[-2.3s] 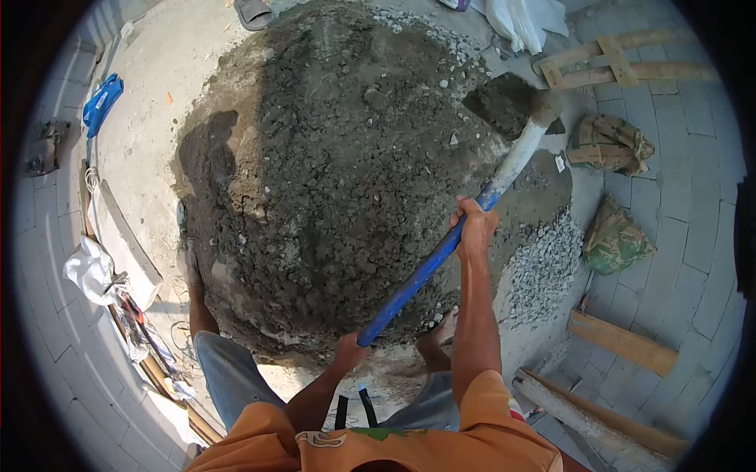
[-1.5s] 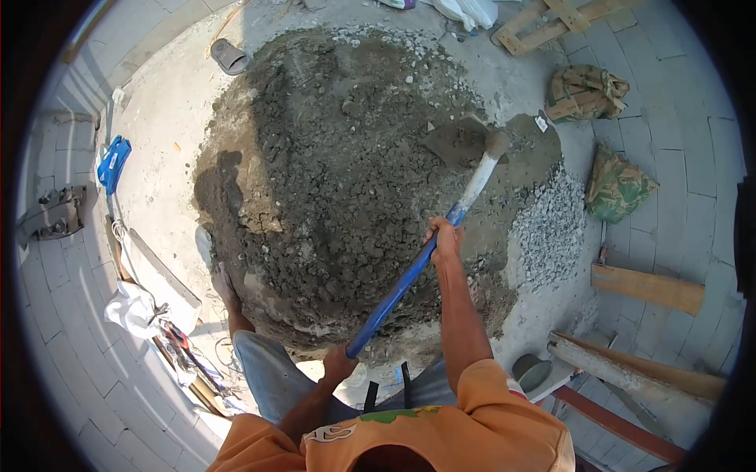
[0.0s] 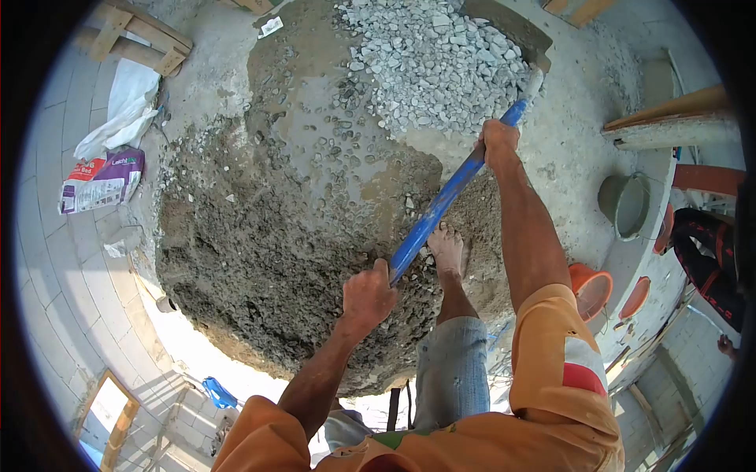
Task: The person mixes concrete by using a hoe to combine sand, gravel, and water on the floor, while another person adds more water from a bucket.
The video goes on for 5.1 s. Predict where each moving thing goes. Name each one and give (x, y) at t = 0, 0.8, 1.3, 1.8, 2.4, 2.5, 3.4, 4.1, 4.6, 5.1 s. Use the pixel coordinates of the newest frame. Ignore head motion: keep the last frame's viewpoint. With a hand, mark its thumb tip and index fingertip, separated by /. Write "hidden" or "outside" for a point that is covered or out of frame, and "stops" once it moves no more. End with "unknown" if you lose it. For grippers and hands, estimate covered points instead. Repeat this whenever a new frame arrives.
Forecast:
hoe with blue handle: (465, 173) (308, 401) (523, 193) (451, 311) (306, 442) (297, 439) (539, 340) (470, 133) outside (472, 95)
left hand: (384, 283)/(378, 270) outside (428, 278)/(427, 265) (374, 407)/(370, 398) outside outside outside unknown
right hand: (488, 121)/(486, 125) (286, 404)/(292, 403) (546, 140)/(547, 143) (475, 245)/(475, 247) (292, 432)/(295, 433) (282, 439)/(285, 440) (551, 252)/(555, 254) (541, 137)/(553, 143) (491, 18)/(499, 19) (500, 53)/(502, 49)

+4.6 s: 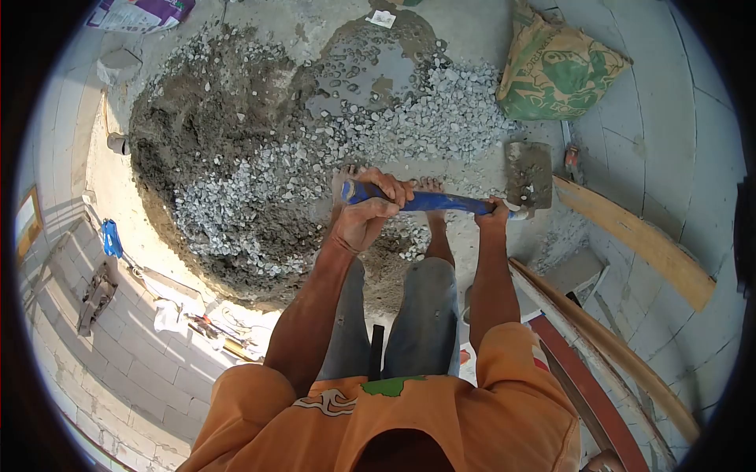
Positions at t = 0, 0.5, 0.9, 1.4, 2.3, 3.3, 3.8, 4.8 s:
hoe with blue handle: (455, 203) (426, 239) (368, 290) (272, 363) (503, 204) (255, 172) (191, 204) (268, 141)
green and brown paper cement bag: (555, 71) (555, 71) (555, 71) (555, 71) (555, 71) (555, 71) (555, 71) (535, 75)
left hand: (388, 207)/(385, 193) (344, 282)/(343, 285) (308, 349)/(313, 349) (256, 452)/(262, 450) (412, 206)/(418, 212) (119, 236)/(122, 240) (100, 306)/(107, 312) (98, 229)/(103, 243)
right hand: (491, 192)/(494, 197) (478, 198)/(480, 200) (412, 223)/(417, 224) (274, 330)/(276, 328) (539, 178)/(540, 180) (319, 135)/(322, 138) (215, 178)/(219, 187) (604, 94)/(609, 92)

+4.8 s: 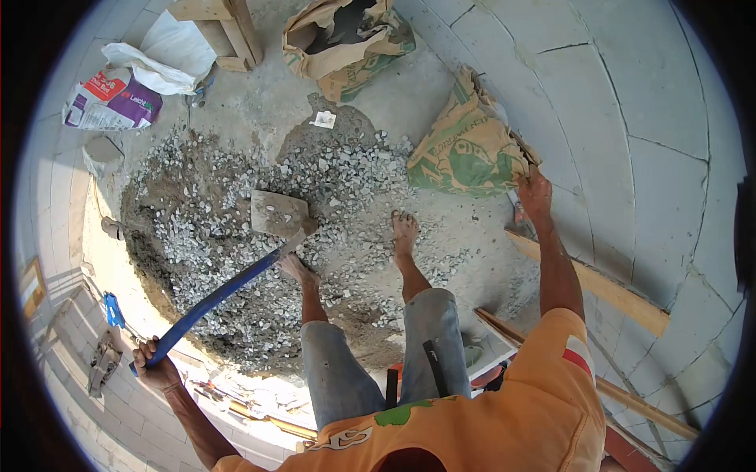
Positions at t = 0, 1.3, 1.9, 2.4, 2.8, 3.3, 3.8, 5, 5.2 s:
hoe with blue handle: (242, 278) (295, 294) (414, 290) (365, 232) (254, 275) (196, 320) (278, 218) (236, 330) (321, 289)
green and brown paper cement bag: (472, 144) (511, 285) (477, 298) stops
left hand: (139, 351)/(144, 359) (180, 368)/(185, 373) (388, 428)/(368, 410) (278, 255)/(278, 254) (168, 312)/(173, 318) (127, 391)/(132, 394) (190, 253)/(194, 257) (179, 382)/(182, 380) (239, 341)/(236, 332)
right hand: (524, 174)/(529, 170) (505, 296)/(508, 291) (437, 224)/(439, 228) (426, 202)/(430, 205) (311, 237)/(315, 238) (214, 290)/(218, 290) (360, 176)/(358, 178) (284, 279)/(287, 281) (386, 231)/(390, 233)

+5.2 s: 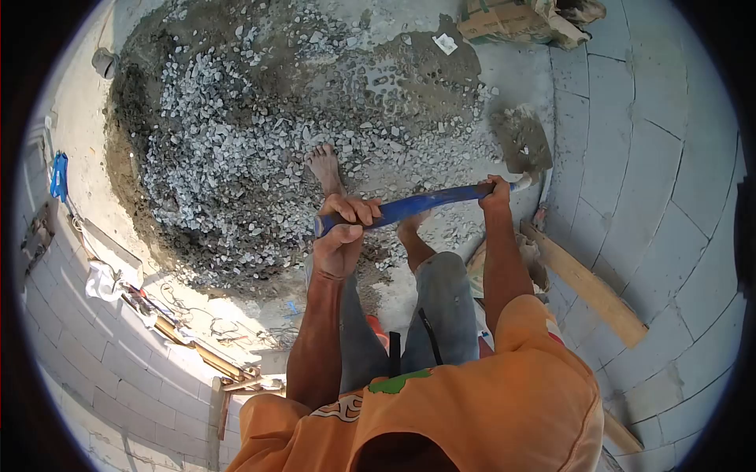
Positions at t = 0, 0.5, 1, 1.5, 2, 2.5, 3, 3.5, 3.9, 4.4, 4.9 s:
hoe with blue handle: (446, 197) (435, 209) (179, 221) (178, 268) (433, 239) (324, 242) (140, 234) (270, 220) (377, 181) (164, 202) (222, 252)
left hand: (352, 229)/(344, 214) (360, 222)/(358, 222) (72, 282)/(74, 284) (88, 352)/(89, 349) (367, 253)/(363, 239) (230, 262)/(220, 254) (49, 342)/(47, 336) (135, 261)/(133, 258) (283, 167)/(275, 163) (52, 286)/(55, 294) (109, 373)/(108, 370)
right hand: (488, 171)/(492, 174) (468, 190)/(470, 192) (233, 185)/(234, 187) (213, 226)/(216, 229) (474, 226)/(476, 228) (366, 220)/(367, 223) (169, 197)/(171, 200) (333, 189)/(336, 191) (431, 177)/(434, 180) (208, 165)/(211, 165) (252, 200)/(254, 203)

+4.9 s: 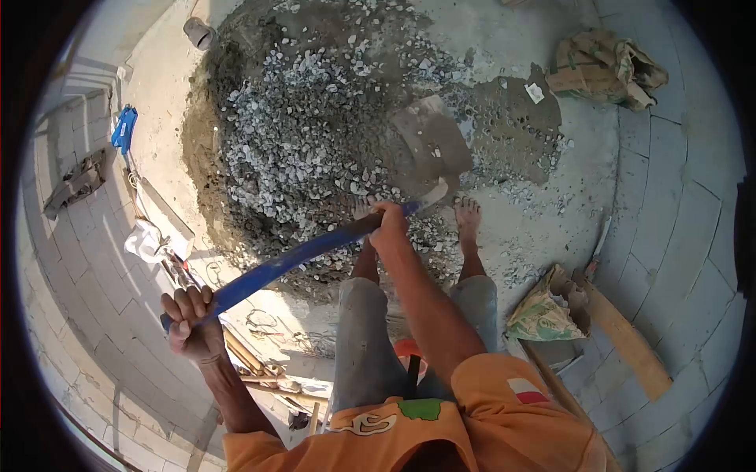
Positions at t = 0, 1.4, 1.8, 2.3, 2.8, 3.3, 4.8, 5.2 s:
hoe with blue handle: (343, 236) (214, 243) (196, 177) (94, 125) (182, 159) (203, 204) (214, 197) (267, 226)
left hand: (167, 326)/(163, 322) (183, 365)/(189, 369) (256, 304)/(260, 308) (185, 122)/(195, 126) (206, 144)/(212, 151) (239, 220)/(250, 223) (265, 241)/(278, 238) (389, 381)/(386, 378)
right hand: (365, 198)/(367, 201) (221, 216)/(226, 214) (175, 157)/(179, 150) (74, 141)/(77, 132) (169, 165)/(158, 160) (207, 194)/(186, 181) (214, 180)/(215, 175) (256, 254)/(255, 234)

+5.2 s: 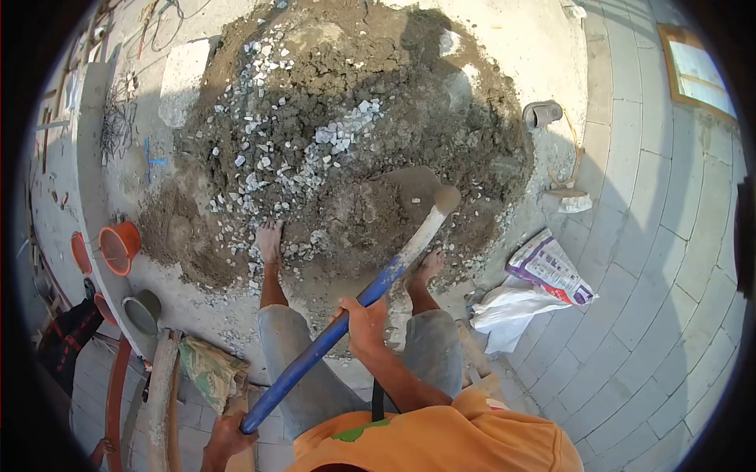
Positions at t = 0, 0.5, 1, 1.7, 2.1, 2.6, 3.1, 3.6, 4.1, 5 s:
hoe with blue handle: (369, 295) (525, 157) (483, 225) (447, 284) (535, 210) (473, 263) (395, 319) (532, 250) (463, 303) (515, 250)
left hand: (264, 426)/(253, 416) (495, 238)/(489, 229) (440, 332)/(432, 325) (305, 370)/(300, 358) (489, 274)/(483, 268) (408, 369)/(395, 358) (256, 426)/(248, 418) (490, 318)/(484, 311) (398, 404)/(387, 396) (442, 328)/(434, 318)
right hand: (348, 290)/(365, 284) (534, 117)/(534, 119) (486, 191)/(485, 193) (448, 260)/(453, 261) (544, 180)/(545, 182) (473, 233)/(473, 235) (387, 311)/(394, 311) (538, 222)/(538, 225) (458, 271)/(457, 274) (523, 219)/(522, 222)

